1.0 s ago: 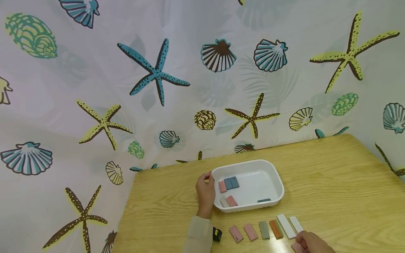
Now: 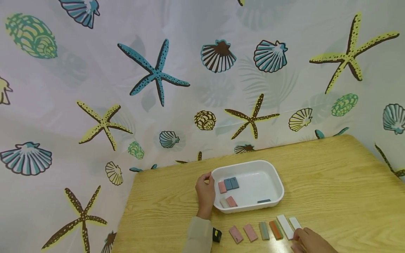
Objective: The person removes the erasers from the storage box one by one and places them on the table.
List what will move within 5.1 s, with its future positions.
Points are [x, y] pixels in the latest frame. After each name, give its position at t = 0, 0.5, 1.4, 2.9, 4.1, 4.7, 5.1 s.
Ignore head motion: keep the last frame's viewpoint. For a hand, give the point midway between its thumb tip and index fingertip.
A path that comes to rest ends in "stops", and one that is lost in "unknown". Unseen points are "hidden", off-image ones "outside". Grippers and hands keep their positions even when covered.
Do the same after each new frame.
pink eraser: [232, 202] [232, 202] [230, 202] [228, 186] [267, 235] [277, 238] [281, 252]
right hand: [286, 234] [254, 201] [229, 196] [228, 180] [263, 224] [272, 238] [276, 241]

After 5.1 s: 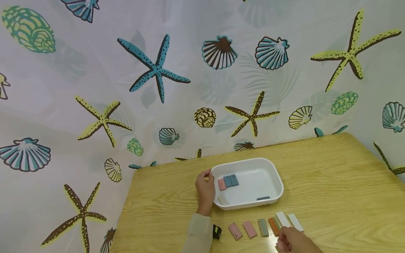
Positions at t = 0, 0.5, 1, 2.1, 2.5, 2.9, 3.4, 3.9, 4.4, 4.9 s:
off-white eraser: [222, 200] [222, 200] [222, 200] [222, 200] [222, 200] [222, 200] [221, 197] [220, 197] [219, 194] [219, 187]
right hand: [275, 238] [277, 240] [277, 246] [235, 186] [228, 186] [224, 191] [220, 195] [220, 193] [219, 190] [219, 183]

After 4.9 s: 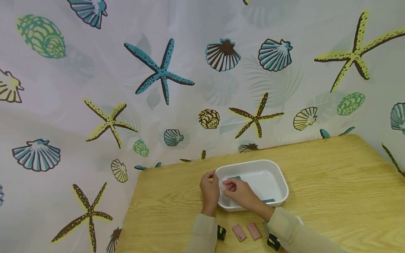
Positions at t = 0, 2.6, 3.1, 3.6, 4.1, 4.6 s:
off-white eraser: [223, 188] [275, 249] stops
right hand: [223, 184] [270, 242] unknown

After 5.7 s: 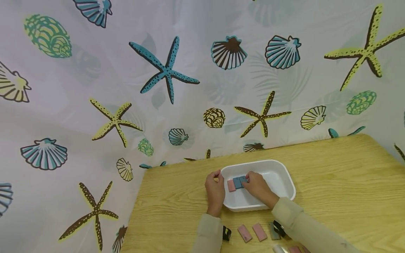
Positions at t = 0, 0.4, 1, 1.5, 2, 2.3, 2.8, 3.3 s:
blue eraser: [244, 181] [243, 180] [243, 179] [242, 178] [241, 168] [253, 167] [268, 186] [274, 207]
right hand: [244, 178] [242, 178] [242, 178] [239, 176] [242, 165] [252, 164] [265, 180] [270, 202]

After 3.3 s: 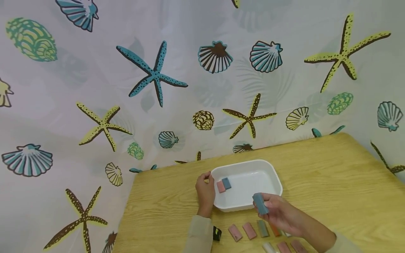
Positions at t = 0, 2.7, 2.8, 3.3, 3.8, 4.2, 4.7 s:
blue eraser: [261, 204] [248, 247] stops
right hand: [257, 199] [241, 234] [240, 227] [233, 189] [229, 184] [228, 180] [225, 179]

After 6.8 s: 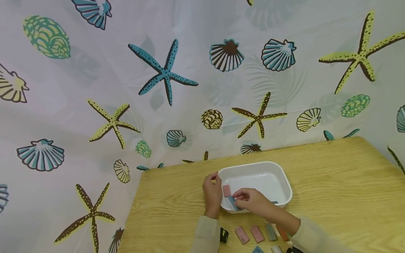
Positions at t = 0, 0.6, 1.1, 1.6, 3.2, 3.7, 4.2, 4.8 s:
blue eraser: [234, 203] [252, 206] [264, 209] [267, 232] hidden hidden hidden hidden
right hand: [233, 195] [251, 199] [261, 201] [263, 221] unknown

